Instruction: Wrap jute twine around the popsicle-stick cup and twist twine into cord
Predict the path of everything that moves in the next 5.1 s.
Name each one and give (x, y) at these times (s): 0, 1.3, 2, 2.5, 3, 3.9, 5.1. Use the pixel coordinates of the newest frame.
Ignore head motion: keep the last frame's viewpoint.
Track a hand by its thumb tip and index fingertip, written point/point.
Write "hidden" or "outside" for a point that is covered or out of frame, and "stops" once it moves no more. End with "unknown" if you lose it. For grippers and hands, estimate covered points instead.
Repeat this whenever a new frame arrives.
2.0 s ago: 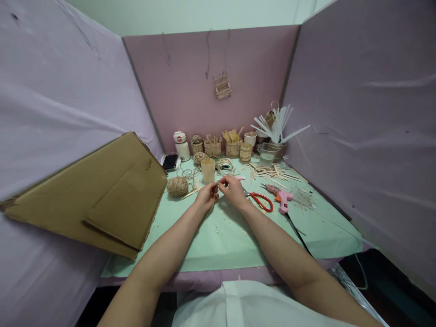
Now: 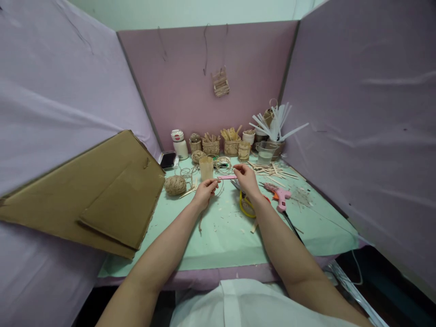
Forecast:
length of jute twine: (225, 177) (217, 184) (211, 170) (206, 152) (207, 162) (205, 170) (204, 173)
left hand: (220, 181)/(221, 182) (217, 183)/(218, 186) (188, 173)/(189, 174) (187, 154)/(188, 154) (189, 162)/(190, 164) (200, 169)/(200, 169) (201, 172)/(204, 173)
right hand: (235, 170)/(233, 169) (221, 179)/(219, 182) (234, 166)/(233, 168) (224, 153)/(223, 155) (224, 162)/(222, 164) (208, 170)/(208, 171) (206, 171)/(205, 173)

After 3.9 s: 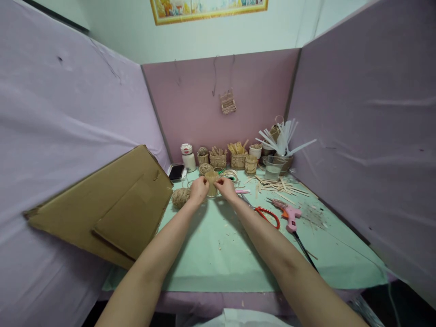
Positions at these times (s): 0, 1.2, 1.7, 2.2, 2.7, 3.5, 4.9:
length of jute twine: (212, 183) (211, 186) (212, 186) (212, 187) (213, 182) (222, 199) (232, 202)
left hand: (207, 182)/(207, 182) (208, 185)/(211, 186) (209, 186)/(212, 187) (210, 186)/(212, 187) (201, 176)/(203, 176) (219, 183)/(219, 179) (230, 202)/(228, 198)
right hand: (215, 183)/(215, 185) (213, 185)/(212, 186) (214, 185)/(212, 186) (214, 185)/(212, 186) (224, 178)/(221, 180) (223, 187)/(223, 190) (233, 200)/(235, 203)

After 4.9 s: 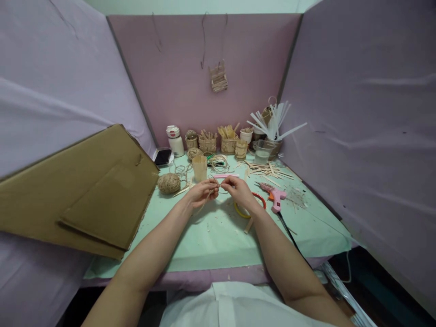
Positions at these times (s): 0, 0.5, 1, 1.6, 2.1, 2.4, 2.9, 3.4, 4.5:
length of jute twine: (219, 186) (221, 183) (221, 183) (214, 194) (215, 195) (214, 194) (213, 195) (206, 191) (211, 195)
red and yellow scissors: (245, 203) (245, 203) (245, 203) (240, 197) (240, 194) (241, 185) (233, 185) (223, 195) (225, 195)
left hand: (218, 186)/(216, 182) (213, 183)/(213, 179) (212, 184)/(212, 179) (202, 175)/(200, 171) (203, 175)/(201, 172) (203, 175)/(200, 172) (204, 174)/(201, 172) (200, 172)/(195, 170) (208, 177)/(205, 176)
right hand: (221, 184)/(223, 188) (227, 184)/(227, 187) (229, 184)/(229, 188) (242, 198)/(246, 195) (244, 200)/(248, 195) (243, 191)/(248, 188) (226, 189)/(229, 186) (222, 194)/(223, 199) (219, 195)/(225, 198)

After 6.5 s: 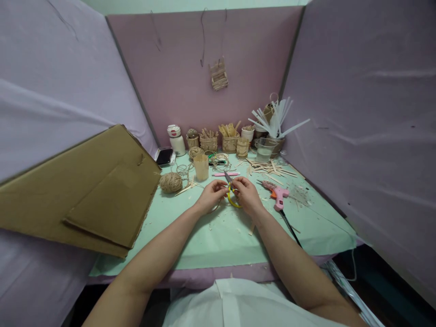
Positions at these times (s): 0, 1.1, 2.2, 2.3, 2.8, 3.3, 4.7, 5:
length of jute twine: (228, 187) (211, 195) (217, 201) (215, 198) (200, 176) (201, 170) (214, 177) (208, 176)
short jute twine piece: hidden (227, 175) (238, 144) (236, 153) (239, 167) stops
left hand: (230, 188)/(228, 185) (201, 177)/(200, 181) (207, 197)/(209, 199) (205, 194)/(208, 195) (197, 168)/(196, 167) (181, 165)/(181, 163) (212, 178)/(214, 174) (198, 170)/(200, 174)
right hand: (233, 181)/(232, 182) (258, 171)/(261, 172) (248, 138)/(249, 138) (237, 148)/(237, 147) (206, 183)/(204, 184) (221, 171)/(216, 173) (216, 177)/(213, 181) (219, 175)/(216, 180)

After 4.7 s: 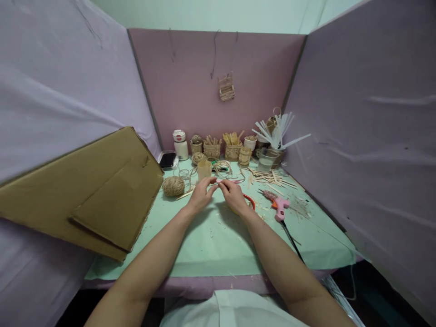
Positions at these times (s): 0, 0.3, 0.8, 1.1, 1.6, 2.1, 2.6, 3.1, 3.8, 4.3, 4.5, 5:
length of jute twine: (218, 183) (212, 181) (216, 184) (218, 185) (221, 183) (217, 187) (210, 194) (215, 186) (215, 187) (216, 185) (216, 185) (216, 189)
left hand: (216, 184)/(218, 180) (203, 175)/(205, 179) (215, 184)/(215, 186) (217, 187)/(218, 188) (218, 186)/(219, 184) (218, 182)/(222, 189) (222, 205)/(215, 207) (215, 187)/(212, 189) (217, 187)/(216, 188) (216, 183)/(214, 186) (217, 185)/(215, 187) (218, 192)/(216, 196)
right hand: (220, 183)/(217, 187) (223, 181)/(220, 186) (220, 183)/(222, 173) (221, 184)/(217, 181) (224, 181)/(225, 184) (218, 186)/(219, 190) (213, 192)/(207, 192) (220, 183)/(219, 188) (218, 187)/(213, 186) (219, 187)/(211, 184) (218, 187)/(213, 184) (219, 188)/(216, 190)

